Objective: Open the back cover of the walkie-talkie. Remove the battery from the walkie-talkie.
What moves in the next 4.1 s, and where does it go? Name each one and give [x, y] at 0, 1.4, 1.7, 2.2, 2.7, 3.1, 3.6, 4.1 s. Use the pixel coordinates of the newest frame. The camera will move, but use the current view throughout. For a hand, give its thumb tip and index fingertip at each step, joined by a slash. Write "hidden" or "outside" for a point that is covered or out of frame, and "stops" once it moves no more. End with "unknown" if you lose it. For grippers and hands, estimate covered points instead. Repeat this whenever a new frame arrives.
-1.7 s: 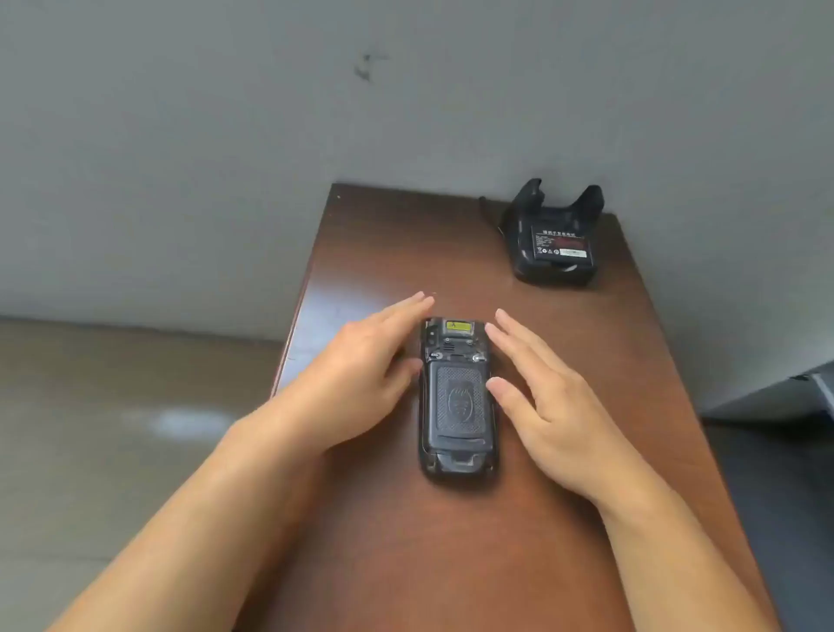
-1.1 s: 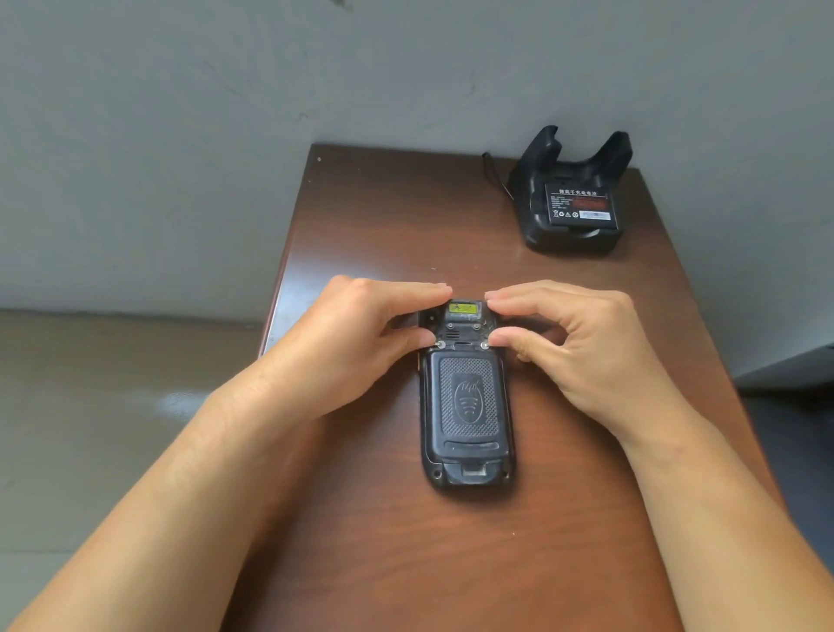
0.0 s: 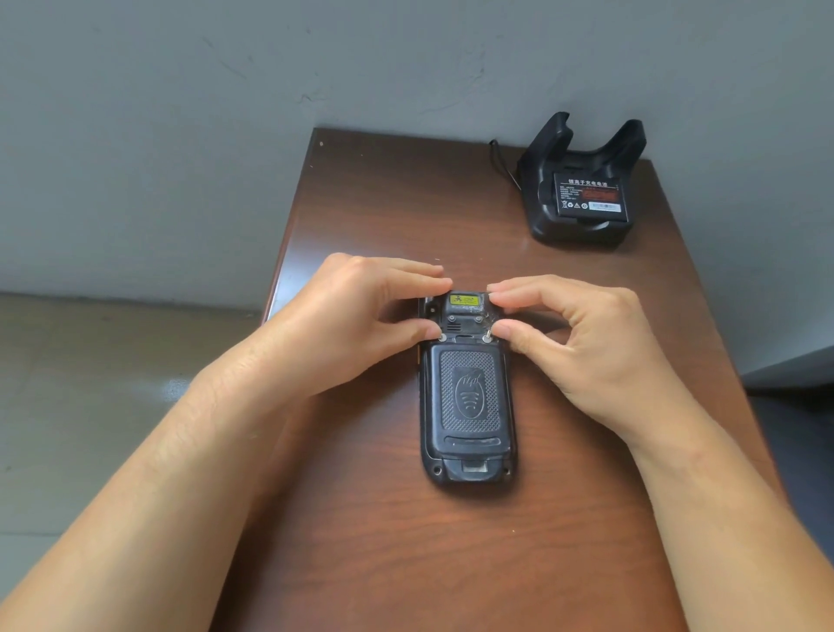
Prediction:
black textured back cover: [469, 397] [469, 397] [469, 397] [461, 401] [471, 393] [599, 400] [598, 420] [567, 416]
left hand: [436, 327]/[450, 276] [414, 306]/[449, 281] [432, 307]/[449, 279] [437, 308]/[450, 282] [438, 308]/[447, 281] [438, 309]/[448, 283] [437, 309]/[452, 281] [437, 345]/[461, 267]
right hand: [497, 326]/[495, 300] [432, 316]/[447, 290] [439, 318]/[452, 280] [441, 349]/[469, 336] [464, 341]/[470, 321] [585, 345]/[561, 336] [573, 375]/[574, 371] [494, 451]/[476, 368]

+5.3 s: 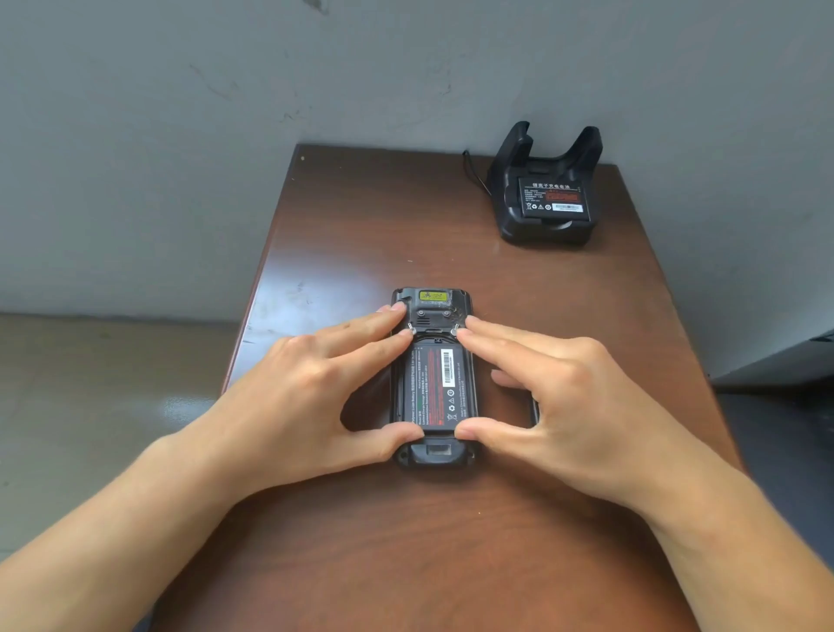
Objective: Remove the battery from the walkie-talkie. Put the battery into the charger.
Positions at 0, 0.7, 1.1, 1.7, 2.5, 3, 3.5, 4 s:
black battery with red and white label: [434, 386] [442, 374] [444, 357] [472, 319] [591, 310] [580, 300] [570, 306] [573, 301]
left hand: [415, 429]/[410, 333] [416, 383]/[410, 340] [414, 334]/[415, 324] [435, 318]/[447, 293] [539, 283]/[573, 277] [546, 330]/[560, 274] [536, 333]/[553, 268] [581, 211]/[576, 154]
right hand: [463, 432]/[454, 325] [459, 407]/[450, 354] [479, 366]/[451, 341] [491, 338]/[476, 311] [592, 344]/[574, 266] [573, 327]/[568, 264] [573, 333]/[563, 268] [631, 260]/[622, 207]

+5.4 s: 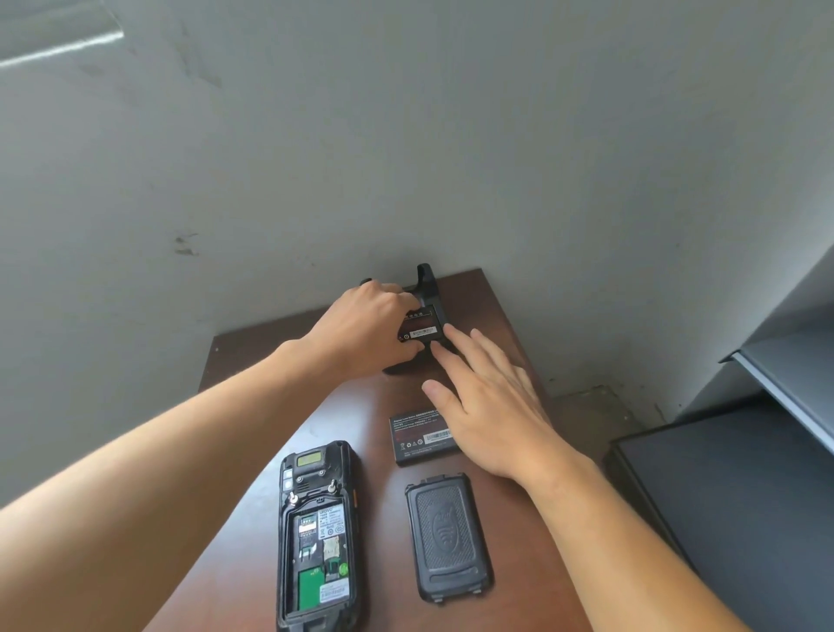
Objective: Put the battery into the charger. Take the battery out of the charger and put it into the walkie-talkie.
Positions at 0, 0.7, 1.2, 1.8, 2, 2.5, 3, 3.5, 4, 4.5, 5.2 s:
black battery with red and white label: [416, 324] [406, 327] [362, 381] [323, 497] [307, 518] [301, 569] [287, 532] [298, 568] [292, 574] [305, 569] [303, 556]
left hand: [419, 343]/[412, 322] [405, 349]/[403, 304] [359, 409]/[360, 350] [322, 536]/[322, 464] [310, 559]/[305, 485] [242, 591]/[262, 585] [241, 589]/[269, 564] outside/[277, 562] [274, 617]/[274, 554] [295, 619]/[281, 552] [300, 602]/[283, 535]
right hand: [429, 378]/[431, 339] [422, 379]/[430, 332] [368, 423]/[388, 316] [346, 527]/[328, 454] [348, 543]/[324, 481] [338, 581]/[294, 513] [320, 575]/[316, 462] [331, 625]/[321, 528] outside/[312, 545] [321, 614]/[317, 533] [321, 588]/[323, 511]

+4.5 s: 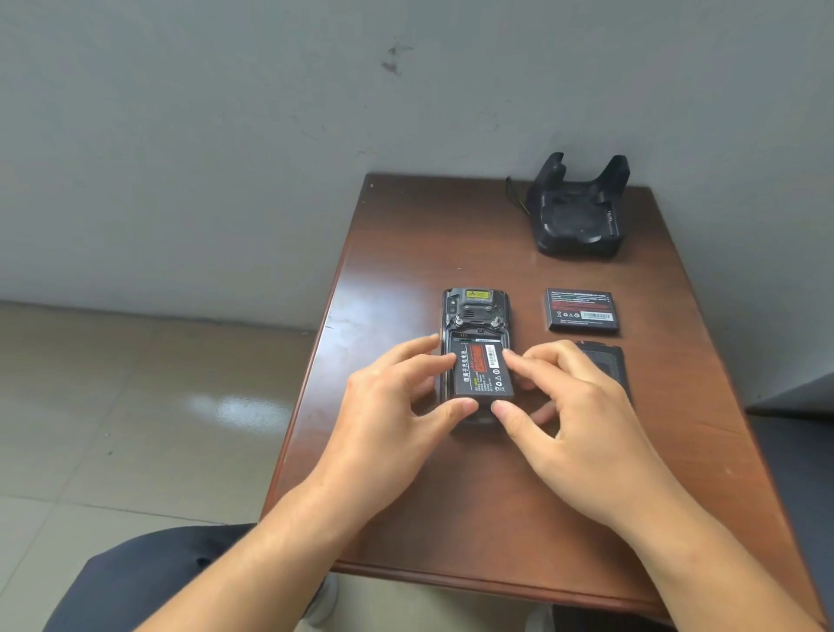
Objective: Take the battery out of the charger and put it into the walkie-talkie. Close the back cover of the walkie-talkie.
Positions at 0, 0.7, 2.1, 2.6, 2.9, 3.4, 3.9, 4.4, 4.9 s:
black textured back cover: [606, 367] [606, 367] [606, 367] [606, 367] [596, 391] [561, 347] [481, 351] [474, 361] [475, 360]
left hand: [472, 402]/[459, 353] [467, 396]/[461, 341] [462, 368]/[464, 331] [462, 371]/[465, 338] [461, 369]/[463, 336] [462, 370]/[460, 334] [481, 436]/[460, 313] [476, 432]/[447, 299] [466, 363]/[462, 307]
right hand: [495, 406]/[496, 347] [492, 389]/[501, 334] [510, 345]/[510, 302] [586, 392]/[604, 325] [585, 404]/[591, 352] [580, 313]/[573, 295] [492, 312]/[481, 298] [475, 331]/[468, 310] [477, 338]/[488, 313]

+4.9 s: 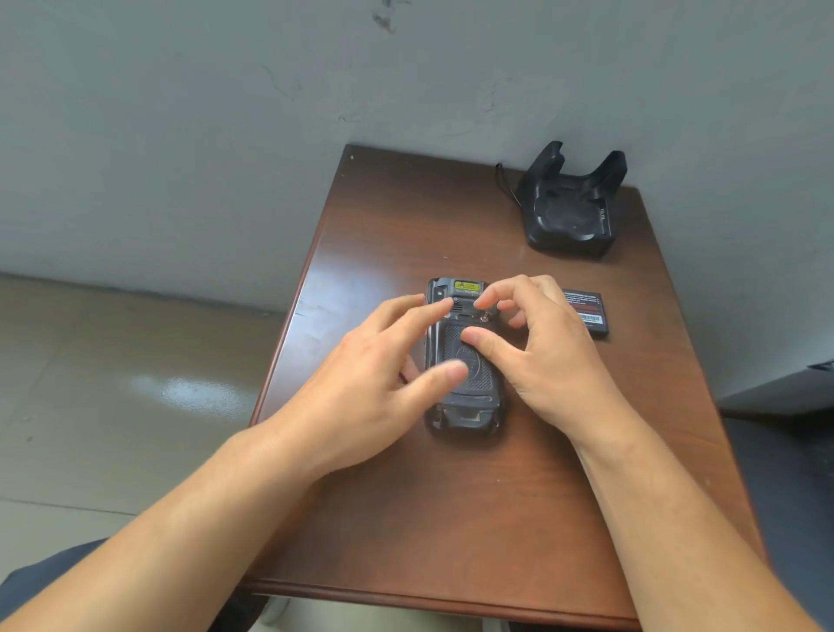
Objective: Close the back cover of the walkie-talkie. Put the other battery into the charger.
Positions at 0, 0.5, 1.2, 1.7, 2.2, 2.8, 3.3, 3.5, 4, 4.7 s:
black battery with red and white label: [581, 313] [581, 313] [581, 313] [581, 313] [581, 313] [581, 313] [581, 313] [578, 310] [628, 256] [620, 165]
left hand: [459, 365]/[454, 302] [436, 323]/[456, 298] [454, 329]/[453, 309] [456, 329]/[452, 309] [456, 327]/[444, 311] [450, 328]/[437, 316] [449, 320]/[437, 289] [464, 271]/[457, 241] [536, 241]/[527, 163] [568, 240]/[580, 124]
right hand: [465, 336]/[479, 309] [481, 334]/[484, 317] [481, 335]/[486, 312] [481, 335]/[493, 319] [485, 333]/[494, 319] [486, 332]/[492, 319] [531, 316]/[538, 278] [566, 337]/[545, 277] [584, 295]/[590, 236] [584, 210]/[582, 141]

